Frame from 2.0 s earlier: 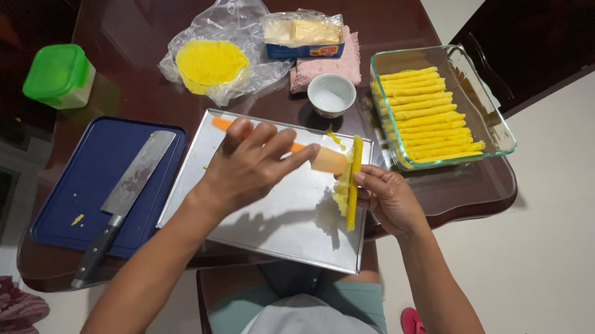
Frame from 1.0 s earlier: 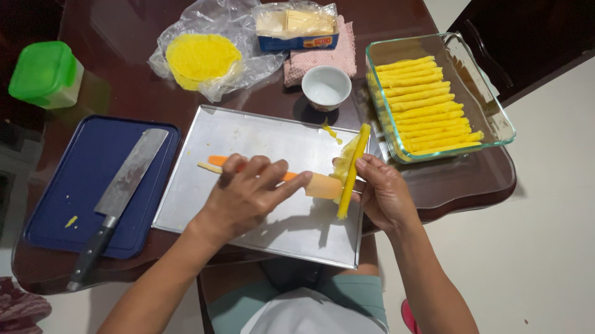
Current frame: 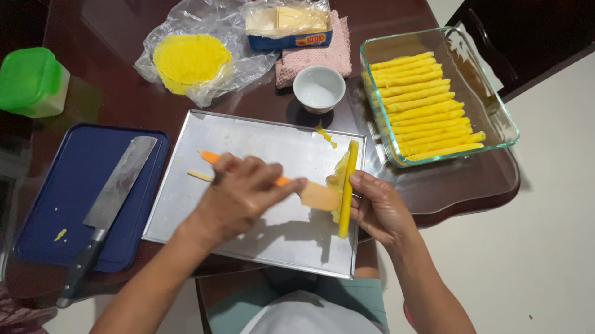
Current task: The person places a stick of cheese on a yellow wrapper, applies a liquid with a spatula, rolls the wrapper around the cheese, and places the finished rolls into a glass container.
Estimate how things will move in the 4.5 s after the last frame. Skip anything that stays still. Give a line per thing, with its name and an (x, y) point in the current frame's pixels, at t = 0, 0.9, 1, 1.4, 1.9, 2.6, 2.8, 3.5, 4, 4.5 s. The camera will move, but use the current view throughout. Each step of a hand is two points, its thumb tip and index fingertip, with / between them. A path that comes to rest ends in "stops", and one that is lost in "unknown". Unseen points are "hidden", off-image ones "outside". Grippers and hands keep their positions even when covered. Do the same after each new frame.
orange spatula: (271, 178) (287, 82) (305, 69) (314, 61) (340, 68) (336, 50) (350, 62) (305, 60) (319, 66) (311, 54)
rolled yellow cheese wrapper: (347, 189) (356, 170) (355, 163) (357, 137) (354, 124) (356, 127) (352, 131) (315, 129) (313, 129) (310, 126)
left hand: (271, 192)/(300, 181) (290, 93)/(299, 84) (311, 76)/(306, 74) (321, 78)/(316, 85) (346, 95)/(327, 100) (344, 97)/(323, 90) (353, 98)/(337, 99) (311, 78)/(302, 75) (322, 88)/(307, 86) (319, 75)/(304, 77)
right hand: (355, 176)/(341, 173) (365, 158)/(352, 160) (364, 153)/(352, 154) (363, 129)/(353, 124) (366, 114)/(354, 108) (366, 117)/(351, 111) (364, 115)/(351, 110) (315, 135)/(315, 125) stops

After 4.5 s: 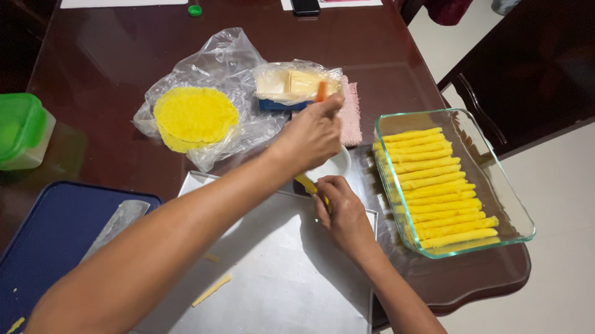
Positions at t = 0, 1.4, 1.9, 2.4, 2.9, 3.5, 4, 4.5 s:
orange spatula: (321, 113) (271, 137) (281, 223) (281, 272) (277, 299) (273, 267) (248, 242) (238, 274)
rolled yellow cheese wrapper: (314, 189) (331, 198) (360, 248) (366, 266) (370, 265) (362, 292) (363, 294) (339, 276)
left hand: (327, 136)/(311, 134) (276, 138)/(278, 141) (270, 226)/(313, 221) (286, 276)/(322, 261) (279, 304)/(318, 290) (278, 272)/(314, 256) (250, 240)/(285, 227) (327, 312)/(317, 251)
right hand: (316, 197)/(317, 184) (338, 213)/(334, 200) (371, 237)/(349, 231) (380, 255)/(362, 245) (386, 255)/(367, 241) (375, 277)/(351, 262) (375, 281)/(356, 257) (348, 285)/(334, 247)

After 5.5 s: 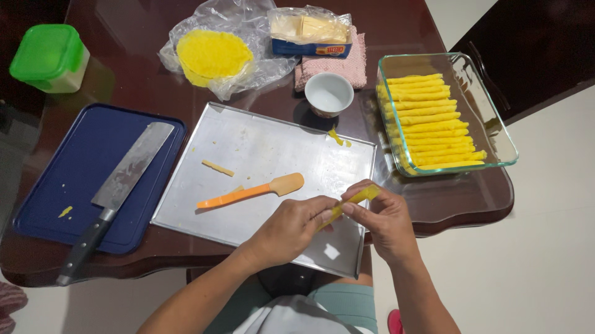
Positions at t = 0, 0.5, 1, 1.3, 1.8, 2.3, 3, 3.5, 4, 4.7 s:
rolled yellow cheese wrapper: (346, 205) (333, 194) (360, 202) (383, 192) (425, 148) (446, 141) (446, 127) (409, 81) (406, 87) (416, 92)
left hand: (334, 214)/(341, 212) (325, 200)/(331, 195) (353, 200)/(365, 202) (367, 201)/(372, 183) (405, 153)/(408, 147) (423, 135)/(423, 135) (437, 129)/(434, 127) (390, 86)/(392, 88) (390, 89)/(389, 98) (406, 58)/(408, 65)
right hand: (345, 209)/(346, 201) (376, 196)/(375, 172) (370, 200)/(367, 191) (386, 197)/(389, 185) (481, 187)/(482, 180) (466, 192)/(471, 183) (470, 195)/(476, 193) (469, 199)/(472, 197) (465, 201)/(468, 197) (459, 193)/(462, 189)

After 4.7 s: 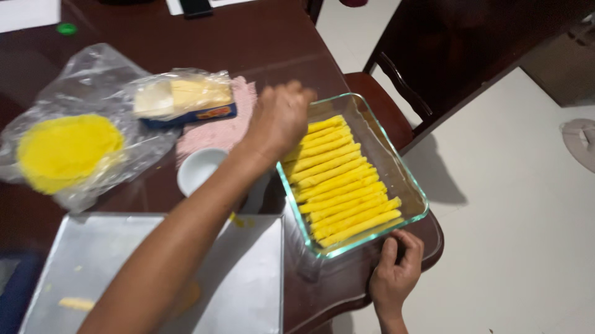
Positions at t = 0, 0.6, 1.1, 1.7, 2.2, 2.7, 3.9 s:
round yellow wrapper: (70, 150) (70, 150) (70, 150) (95, 146) (89, 139) (97, 141) outside
left hand: (300, 100)/(308, 105) (89, 152)/(89, 142) (91, 156)/(98, 156) (106, 160)/(107, 148) (114, 162)/(116, 149) (124, 163)/(111, 158) (169, 266)/(165, 262)
right hand: (391, 239)/(394, 232) (359, 269)/(364, 262) (311, 281)/(313, 272) (319, 279)/(325, 271) (319, 274)/(329, 267) (323, 273)/(332, 265) (225, 267)/(216, 212)

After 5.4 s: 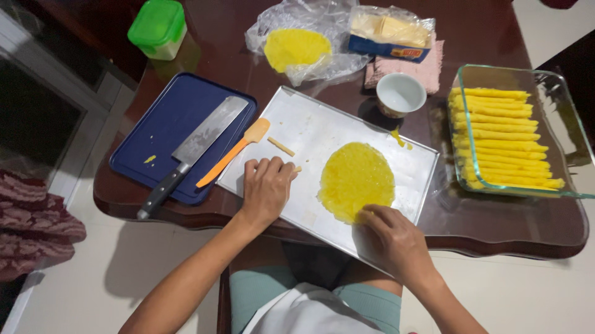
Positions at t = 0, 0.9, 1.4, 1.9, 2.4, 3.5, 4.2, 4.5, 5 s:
thin cheese stick: (292, 172) (365, 196) (358, 196) (357, 198) (358, 198) hidden hidden hidden hidden
left hand: (296, 174)/(292, 169) (363, 201)/(363, 197) (341, 202)/(341, 192) (339, 203)/(339, 194) (344, 219)/(342, 199) (344, 213)/(349, 201) (340, 201)/(344, 189) (336, 202)/(348, 197) (346, 210)/(345, 209)
right hand: (369, 234)/(363, 214) (377, 228)/(382, 219) (374, 213)/(375, 202) (366, 208)/(372, 201) (368, 208)/(371, 200) (362, 219)/(363, 204) (364, 205)/(366, 198) (364, 206)/(365, 191) (367, 216)/(360, 208)

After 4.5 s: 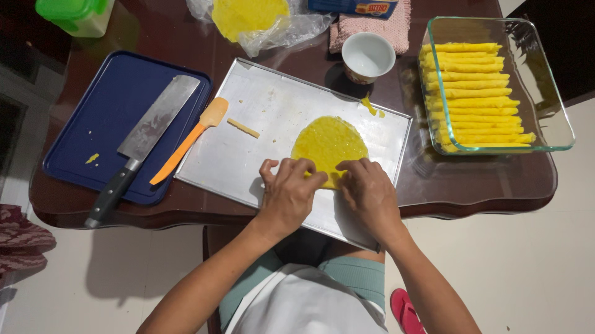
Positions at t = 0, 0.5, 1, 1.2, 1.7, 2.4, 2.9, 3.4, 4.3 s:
left hand: (312, 184)/(323, 178) (323, 191)/(322, 191) (326, 198)/(321, 191) (325, 193)/(314, 191) (323, 186)/(313, 177) (318, 195)/(327, 181) (315, 189)/(321, 185) (314, 188)/(322, 176) (312, 179)/(317, 179)
right hand: (342, 184)/(341, 169) (345, 195)/(338, 187) (335, 198)/(342, 191) (338, 191)/(347, 188) (336, 184)/(351, 181) (338, 195)/(335, 185) (345, 201)/(333, 175) (318, 205)/(327, 174) (336, 186)/(332, 173)

